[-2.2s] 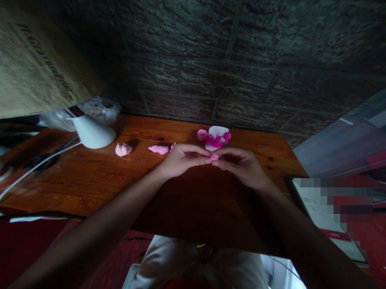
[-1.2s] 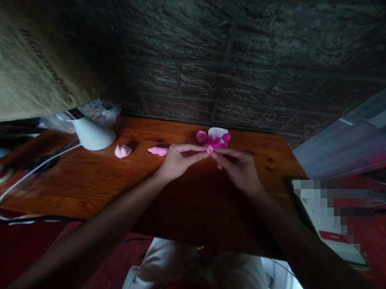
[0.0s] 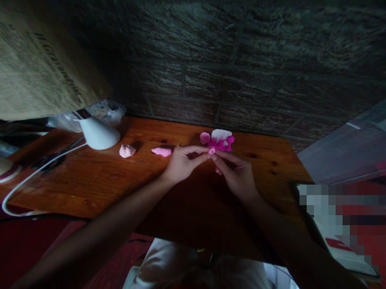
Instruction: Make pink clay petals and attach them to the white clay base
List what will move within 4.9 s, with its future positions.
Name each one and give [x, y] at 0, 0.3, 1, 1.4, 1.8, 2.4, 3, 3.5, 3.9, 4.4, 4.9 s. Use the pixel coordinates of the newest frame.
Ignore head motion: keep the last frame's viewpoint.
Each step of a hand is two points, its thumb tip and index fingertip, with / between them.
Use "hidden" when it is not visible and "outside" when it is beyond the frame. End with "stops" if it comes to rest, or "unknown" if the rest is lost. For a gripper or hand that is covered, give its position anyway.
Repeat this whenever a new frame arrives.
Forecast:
small pink clay rosebud: [212, 151] [211, 150] [202, 169] [202, 176] [202, 176] [202, 176] [202, 176] [202, 176] [202, 176] [210, 168] [209, 157]
small pink clay lump: hidden hidden hidden [196, 155] [208, 158] [205, 158] [200, 164] [178, 153] [176, 151] hidden hidden
thin pink clay petal: hidden hidden hidden hidden hidden hidden hidden [222, 154] [227, 150] [233, 148] [228, 149]
right hand: [212, 157]/[208, 151] [209, 158]/[207, 151] [203, 171]/[201, 172] [211, 166]/[206, 156] [211, 158]/[208, 154] [211, 161]/[205, 159] [222, 151]/[220, 150] [218, 154]/[217, 157] [224, 150]/[222, 158] [231, 148]/[231, 151] [227, 151]/[223, 148]

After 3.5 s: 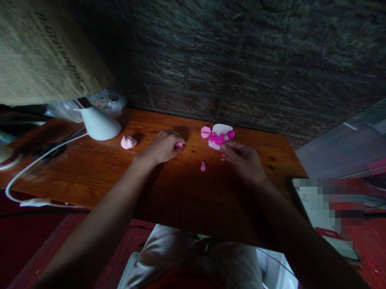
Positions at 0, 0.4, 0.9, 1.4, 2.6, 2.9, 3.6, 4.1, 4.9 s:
small pink clay rosebud: [203, 167] [203, 167] [211, 160] [211, 148] [212, 143] stops
thin pink clay petal: [223, 146] [228, 142] [234, 140] [229, 142] [225, 142] [225, 144] [224, 146] [223, 147] [220, 147]
left hand: [180, 147]/[185, 148] [199, 166]/[211, 166] [211, 164]/[213, 160] [212, 156]/[209, 148] [210, 150]/[210, 143] stops
right hand: [219, 146]/[218, 149] [226, 143]/[223, 151] [233, 140]/[232, 144] [228, 144]/[224, 141] [227, 145]/[223, 138] [225, 145]/[221, 145] [223, 146]/[218, 149] [221, 147]/[216, 147] [219, 146]/[214, 150]

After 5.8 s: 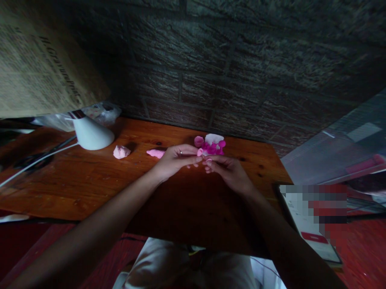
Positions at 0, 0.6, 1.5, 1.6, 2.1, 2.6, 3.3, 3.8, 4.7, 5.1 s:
thin pink clay petal: [208, 159] [209, 158] [215, 153] [215, 153] [217, 153] [210, 157] [208, 157] [207, 157] hidden hidden
right hand: [206, 163]/[202, 160] [208, 161]/[204, 161] [216, 155]/[215, 152] [216, 157]/[214, 152] [216, 156]/[214, 154] [208, 159]/[207, 157] [207, 159]/[206, 157] stops

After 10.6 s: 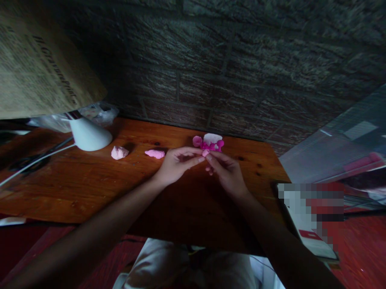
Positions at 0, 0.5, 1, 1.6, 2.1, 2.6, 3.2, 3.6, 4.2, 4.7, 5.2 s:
right hand: [205, 157]/[202, 153] [205, 157]/[200, 154] [204, 158]/[200, 155] [203, 161]/[201, 154] [201, 164]/[201, 153] [204, 162]/[204, 154] [208, 158]/[205, 154] stops

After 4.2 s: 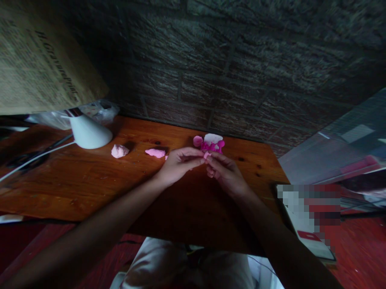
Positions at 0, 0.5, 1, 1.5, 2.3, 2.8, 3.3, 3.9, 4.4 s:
small pink clay rosebud: [207, 156] [207, 155] [206, 156] [206, 157] [206, 157] [206, 159] [206, 157] [219, 141] [197, 132]
left hand: [205, 161]/[206, 157] [206, 159]/[205, 157] [206, 157]/[204, 159] [207, 156]/[203, 161] [205, 163]/[205, 159] [203, 163]/[204, 158] [206, 164]/[205, 160] [208, 169]/[203, 173] [211, 188]/[203, 190]
right hand: [207, 159]/[204, 155] [209, 157]/[205, 157] [207, 159]/[204, 158] [206, 158]/[203, 159] [204, 164]/[204, 156] [205, 165]/[203, 156] [204, 164]/[203, 155] [214, 145]/[213, 140] [198, 137]/[197, 138]

